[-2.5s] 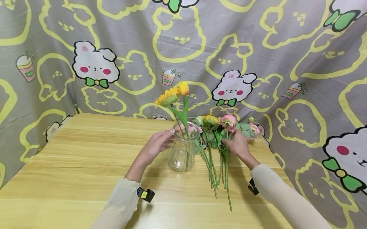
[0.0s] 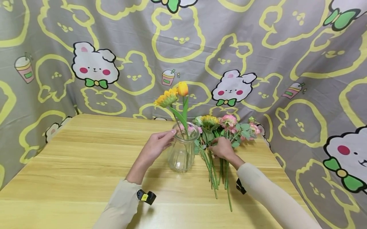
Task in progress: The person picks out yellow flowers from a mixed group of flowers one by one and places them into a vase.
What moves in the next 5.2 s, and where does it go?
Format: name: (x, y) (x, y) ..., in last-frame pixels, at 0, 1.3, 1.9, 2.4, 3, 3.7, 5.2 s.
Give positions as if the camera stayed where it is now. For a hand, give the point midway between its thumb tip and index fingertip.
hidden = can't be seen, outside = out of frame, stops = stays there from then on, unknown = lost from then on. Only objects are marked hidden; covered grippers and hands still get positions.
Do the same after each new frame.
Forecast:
yellow sunflower with stem: (213, 135) (214, 129) (213, 116) (211, 95) (218, 64) (207, 83) (195, 103)
right hand: (210, 146) (215, 137) (214, 125) (213, 107) (213, 80) (201, 97) (191, 119)

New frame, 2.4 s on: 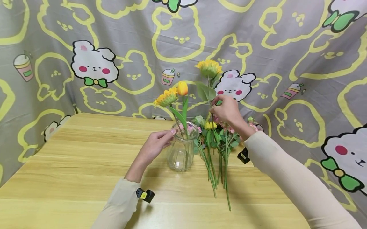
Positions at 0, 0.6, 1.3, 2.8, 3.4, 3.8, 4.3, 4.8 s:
yellow sunflower with stem: (210, 95) (218, 64) (207, 83) (195, 103) (193, 108) stops
right hand: (212, 107) (213, 80) (201, 97) (191, 118) (190, 122) (191, 123) (193, 124) (195, 121)

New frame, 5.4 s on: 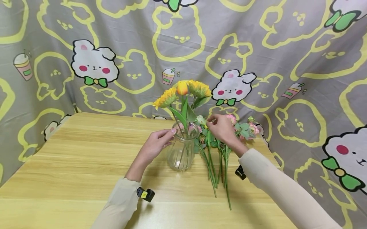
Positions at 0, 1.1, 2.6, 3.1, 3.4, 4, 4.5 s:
yellow tulip with stem: (219, 146) (219, 146) (217, 143) (217, 143) (217, 143) (214, 143) (213, 139)
right hand: (208, 122) (209, 147) (214, 150) (213, 151) (214, 151) (215, 150) (215, 145)

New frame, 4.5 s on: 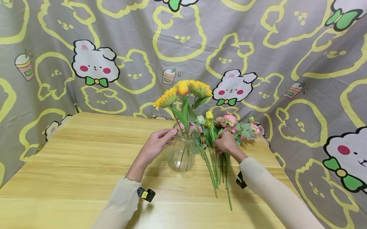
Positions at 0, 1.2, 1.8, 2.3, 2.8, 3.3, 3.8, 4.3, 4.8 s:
yellow tulip with stem: (214, 139) (219, 111) (225, 90) (227, 76) (215, 91) (207, 104) (203, 113) (201, 118) (198, 120)
right hand: (216, 145) (219, 118) (224, 98) (224, 87) (213, 99) (206, 112) (202, 119) (199, 125) (198, 127)

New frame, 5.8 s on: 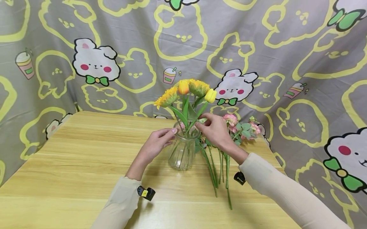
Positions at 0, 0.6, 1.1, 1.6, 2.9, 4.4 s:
right hand: (196, 122) (199, 120) (202, 122) (207, 123) (219, 149) (220, 152)

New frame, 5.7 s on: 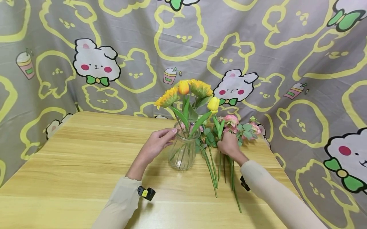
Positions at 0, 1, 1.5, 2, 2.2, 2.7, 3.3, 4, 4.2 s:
yellow tulip with stem: (220, 138) (223, 122) (228, 105) (233, 86) (235, 78) (223, 77) (204, 97) (196, 112) (195, 115)
right hand: (225, 144) (224, 125) (229, 108) (234, 87) (235, 81) (221, 82) (204, 102) (195, 117) (195, 120)

